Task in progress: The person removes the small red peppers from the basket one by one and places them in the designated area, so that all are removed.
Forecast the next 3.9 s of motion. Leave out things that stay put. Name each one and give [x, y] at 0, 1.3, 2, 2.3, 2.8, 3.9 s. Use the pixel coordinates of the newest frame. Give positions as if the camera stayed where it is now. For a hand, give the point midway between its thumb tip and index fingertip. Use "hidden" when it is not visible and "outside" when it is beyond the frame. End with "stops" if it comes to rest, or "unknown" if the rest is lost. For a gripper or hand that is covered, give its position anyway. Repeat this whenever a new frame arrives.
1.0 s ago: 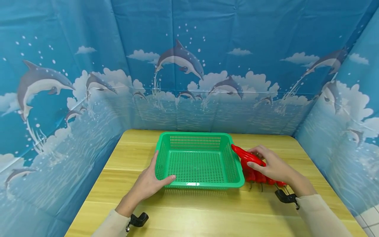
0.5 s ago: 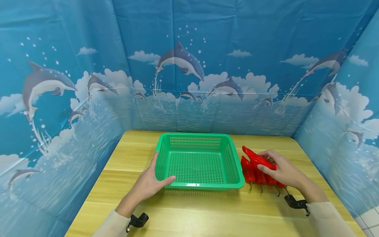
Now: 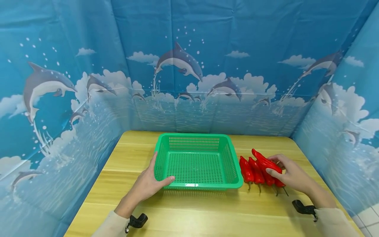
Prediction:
small red pepper: [267, 164] [284, 164] [286, 169] [286, 170] stops
right hand: [271, 165] [289, 166] [293, 172] [294, 174] [294, 174] [295, 169]

